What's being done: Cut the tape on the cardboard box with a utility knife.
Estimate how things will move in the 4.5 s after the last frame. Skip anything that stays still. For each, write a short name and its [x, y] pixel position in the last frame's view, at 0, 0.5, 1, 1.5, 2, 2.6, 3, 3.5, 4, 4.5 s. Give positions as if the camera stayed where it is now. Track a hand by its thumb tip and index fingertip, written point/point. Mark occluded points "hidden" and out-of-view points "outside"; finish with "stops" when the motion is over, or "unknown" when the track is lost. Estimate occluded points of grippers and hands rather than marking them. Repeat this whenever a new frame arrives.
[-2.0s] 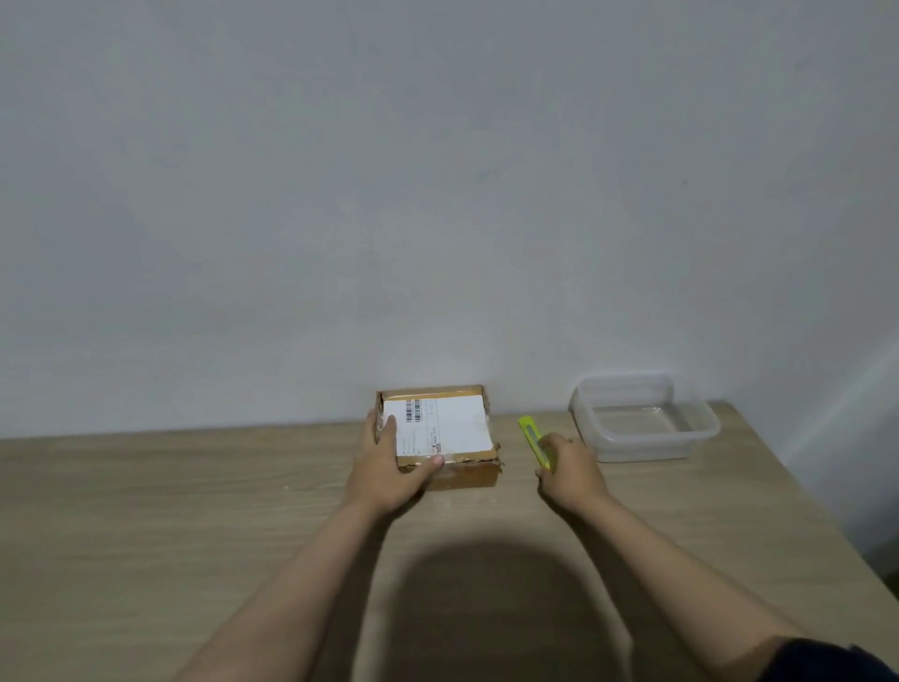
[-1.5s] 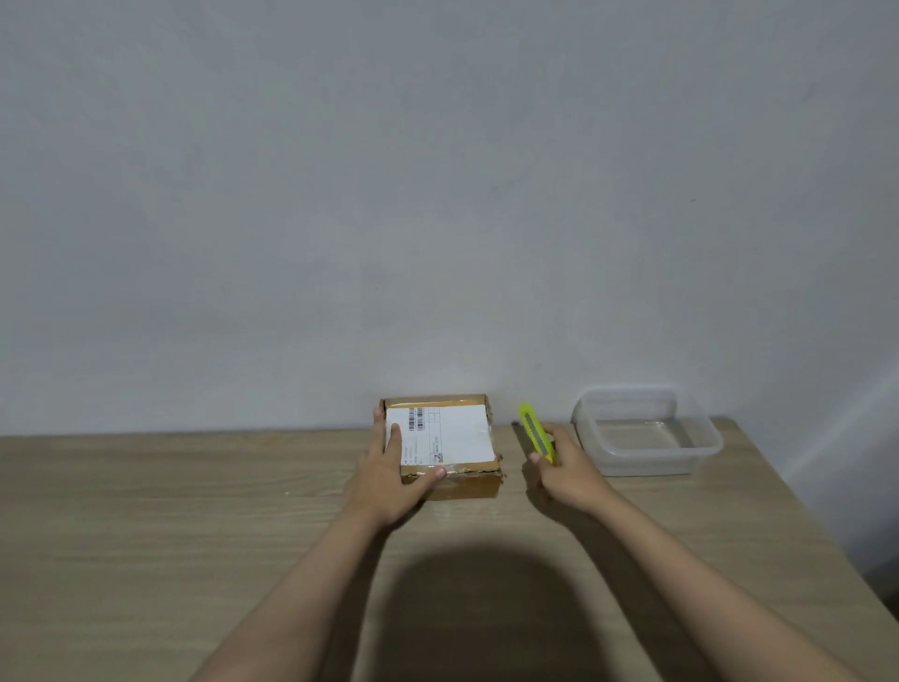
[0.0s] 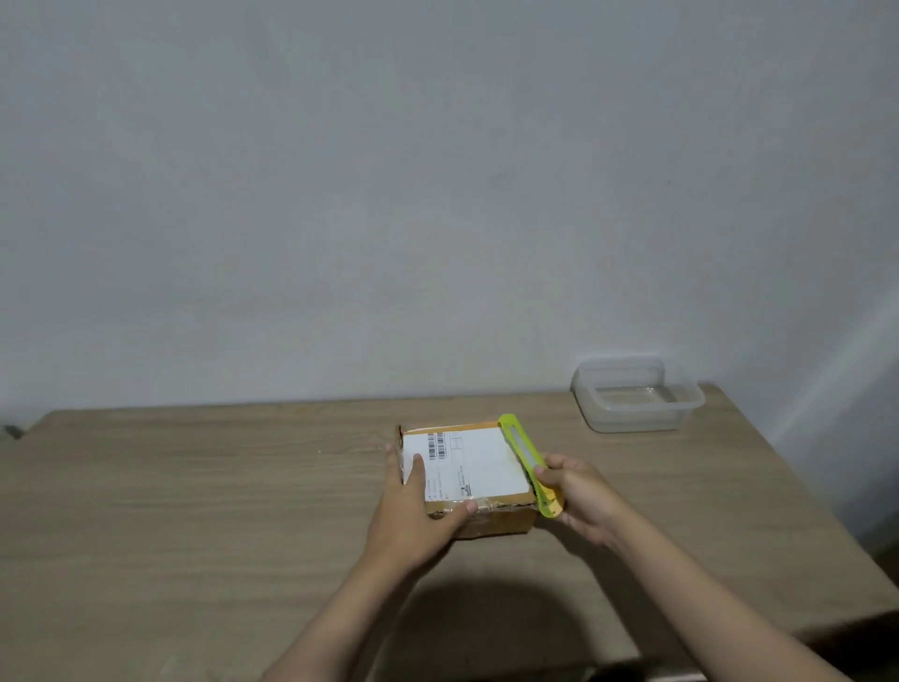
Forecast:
cardboard box with white label: [468, 477] [469, 529] stops
yellow-green utility knife: [530, 464] [549, 494] [557, 528] [549, 524] [551, 537] [575, 553] [549, 521] [545, 518] [558, 557] [586, 568]
left hand: [473, 498]/[417, 445] [475, 560]/[421, 494] [474, 559]/[419, 492] [475, 561]/[417, 494] [475, 558]/[415, 493] [475, 560]/[416, 496] [467, 574]/[417, 504] [466, 570]/[415, 503] [467, 569]/[413, 502] [462, 547]/[432, 486]
right hand: [531, 476]/[515, 467] [555, 520]/[534, 510] [558, 538]/[542, 510] [547, 529]/[538, 523] [557, 540]/[548, 535] [580, 556]/[568, 536] [557, 532]/[543, 508] [551, 529]/[543, 520] [569, 559]/[553, 557] [593, 569]/[575, 540]

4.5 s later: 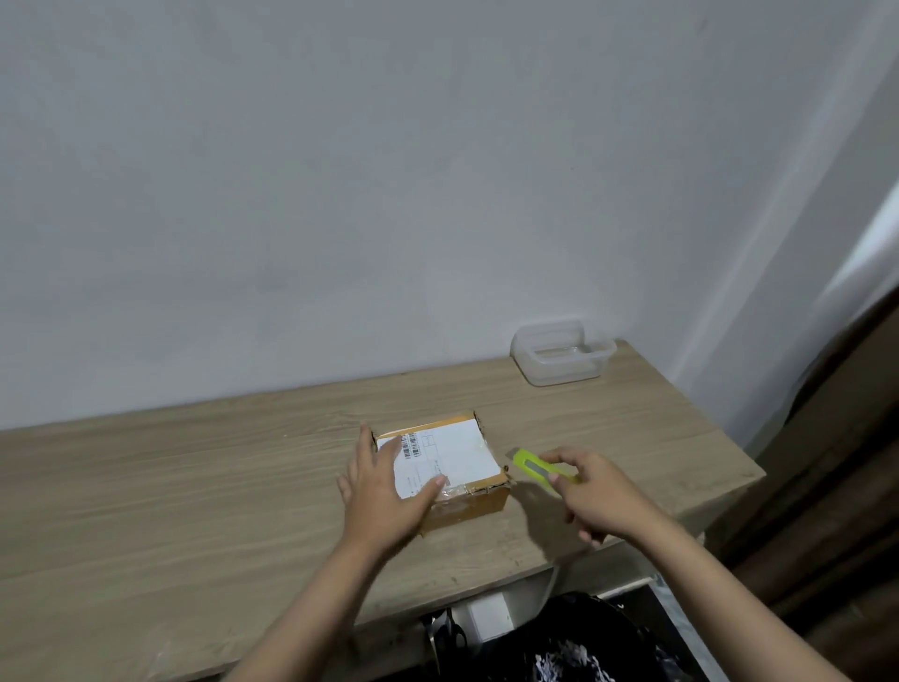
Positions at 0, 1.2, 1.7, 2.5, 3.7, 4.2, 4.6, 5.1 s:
cardboard box with white label: [442, 468] [436, 496] [435, 496] [434, 496] [452, 510] stops
yellow-green utility knife: [544, 472] [516, 491] [508, 486] [519, 528] [527, 505] [543, 510] [533, 493] [522, 487]
left hand: [441, 479]/[405, 439] [436, 519]/[400, 465] [437, 519]/[398, 468] [437, 519]/[405, 465] [436, 555]/[399, 509] [453, 556]/[412, 462] [463, 552]/[409, 468] [463, 551]/[409, 467]
right hand: [549, 471]/[533, 453] [520, 497]/[507, 469] [511, 490]/[498, 466] [526, 525]/[507, 509] [535, 516]/[519, 489] [546, 523]/[533, 489] [539, 506]/[526, 472] [528, 502]/[518, 480]

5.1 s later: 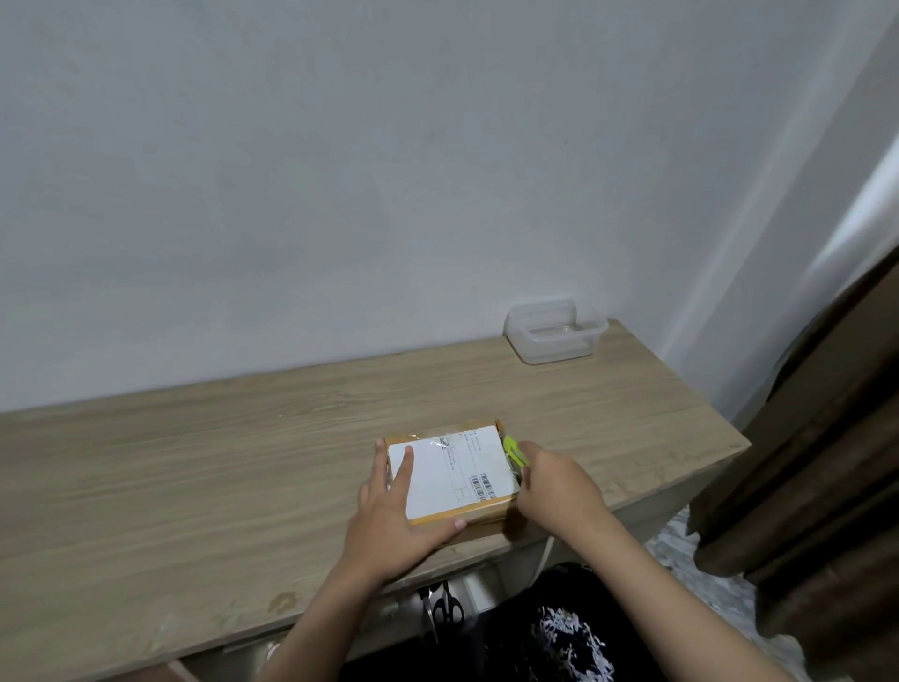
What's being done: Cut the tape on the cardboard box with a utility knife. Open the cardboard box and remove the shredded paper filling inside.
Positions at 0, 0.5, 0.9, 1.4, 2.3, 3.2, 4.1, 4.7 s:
cardboard box with white label: [452, 480] [453, 480] [458, 482] [457, 481] [446, 454] [440, 446] [458, 456] [445, 457]
yellow-green utility knife: [520, 458] [516, 476] [525, 493] [557, 490] [556, 405] [494, 344] [508, 354] [508, 354]
left hand: [463, 521]/[407, 442] [464, 518]/[407, 443] [466, 520]/[411, 443] [464, 521]/[411, 443] [447, 487]/[403, 434] [439, 473]/[402, 426] [504, 496]/[438, 440] [432, 495]/[393, 468]
right hand: [526, 473]/[515, 453] [536, 508]/[525, 485] [544, 516]/[532, 501] [560, 493]/[548, 470] [552, 417]/[550, 389] [489, 369]/[488, 358] [500, 464]/[516, 469] [486, 445]/[482, 420]

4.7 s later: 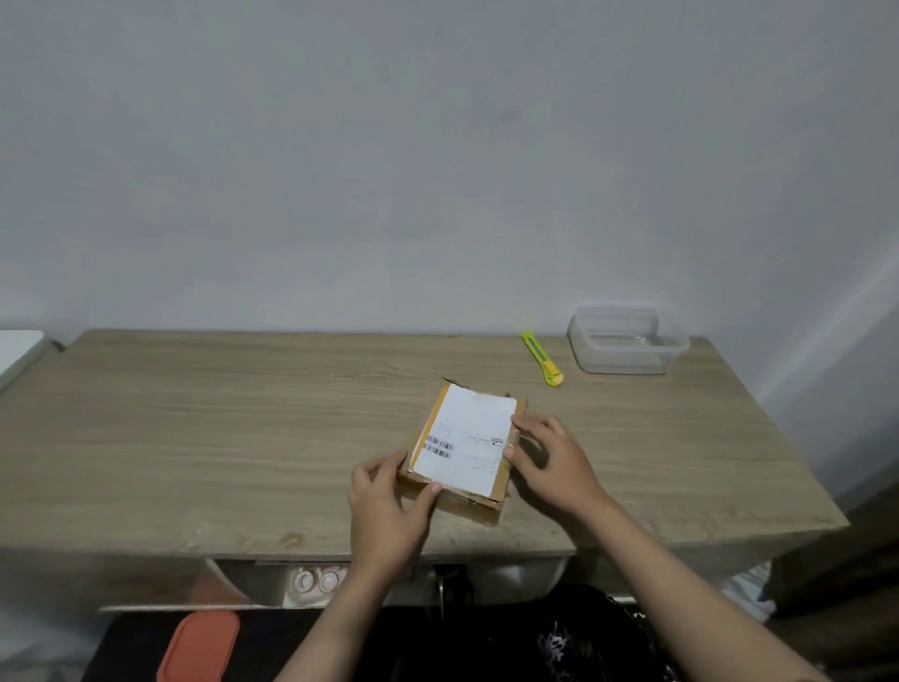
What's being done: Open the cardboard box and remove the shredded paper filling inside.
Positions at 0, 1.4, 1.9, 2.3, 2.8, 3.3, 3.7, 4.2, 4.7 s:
cardboard box with white label: [466, 450] [457, 461] stops
left hand: [438, 485]/[409, 450] [448, 519]/[388, 426] [440, 517]/[389, 425] [443, 523]/[387, 426] [450, 492]/[426, 413] [439, 498]/[432, 432] [437, 501]/[432, 437] [431, 493]/[433, 447] [433, 501]/[422, 442]
right hand: [506, 449]/[511, 422] [487, 376]/[491, 346] [470, 376]/[495, 321] [456, 409]/[478, 363] [459, 484]/[455, 414] [459, 498]/[451, 420] [465, 503]/[446, 427] [459, 500]/[444, 428] [463, 500]/[440, 432]

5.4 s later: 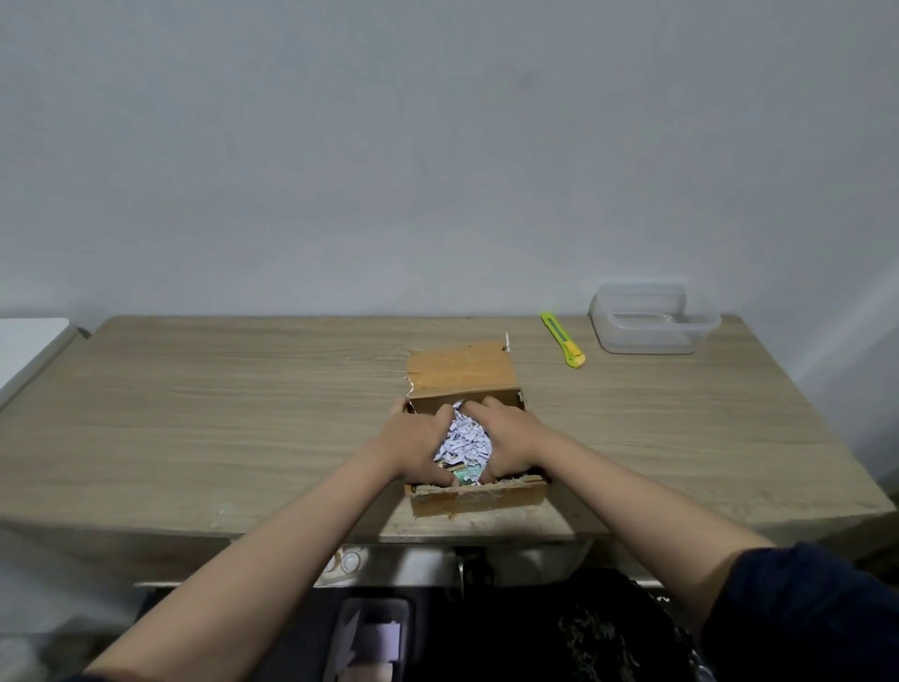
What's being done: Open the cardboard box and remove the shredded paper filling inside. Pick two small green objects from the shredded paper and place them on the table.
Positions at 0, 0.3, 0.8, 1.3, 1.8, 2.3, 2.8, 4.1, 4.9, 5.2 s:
white shredded paper filling: [465, 443] [466, 438] [486, 377] [635, 361] [699, 417] [728, 407] [708, 408] [723, 413] stops
small mint-green object with tan strip: hidden hidden hidden hidden hidden hidden [690, 443] [695, 439] [792, 357] [752, 379]
left hand: [455, 475]/[442, 421] [457, 471]/[447, 416] [479, 413]/[474, 351] [615, 397]/[606, 334] [678, 453]/[663, 393] [706, 432]/[686, 398] [651, 433]/[636, 412] [662, 468]/[629, 410] [667, 474]/[616, 407] [665, 466]/[607, 401]
right hand: [478, 482]/[461, 417] [479, 479]/[462, 408] [498, 419]/[487, 350] [639, 405]/[621, 337] [698, 464]/[672, 393] [723, 431]/[708, 402] [735, 424]/[720, 419] [711, 436]/[708, 425] [808, 376]/[826, 369] [771, 397]/[775, 388]

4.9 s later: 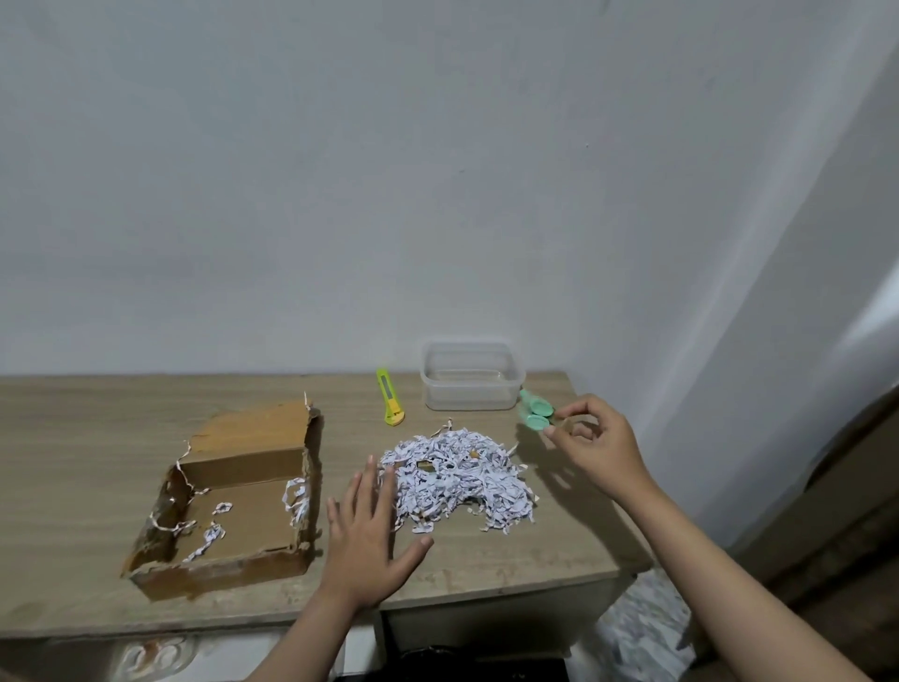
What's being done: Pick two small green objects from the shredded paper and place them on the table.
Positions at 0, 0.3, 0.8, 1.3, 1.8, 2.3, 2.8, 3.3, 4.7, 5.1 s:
white shredded paper filling: [457, 477] [457, 477] [457, 477] [449, 475] [428, 484] [435, 490] [458, 484] stops
small mint-green object with tan strip: [538, 412] [538, 434] stops
small mint-green object with tan strip: hidden hidden hidden [456, 469] [433, 460] [439, 453] [505, 401] [565, 413] [585, 419] [574, 416]
left hand: [430, 535]/[392, 466] [430, 526]/[388, 459] [426, 512]/[396, 459] [435, 491]/[422, 447] [429, 498]/[400, 445] [424, 502]/[399, 449] [423, 500]/[387, 450] [432, 504]/[399, 447] [425, 464]/[407, 444] [413, 476]/[375, 453]
right hand: [549, 430]/[558, 423] [553, 450]/[554, 442] [524, 440]/[521, 430] [474, 481]/[472, 450] [436, 442]/[428, 433] [431, 439]/[425, 423] [524, 419]/[533, 408] [585, 425]/[595, 420] [590, 433]/[599, 427] [583, 440]/[589, 432]

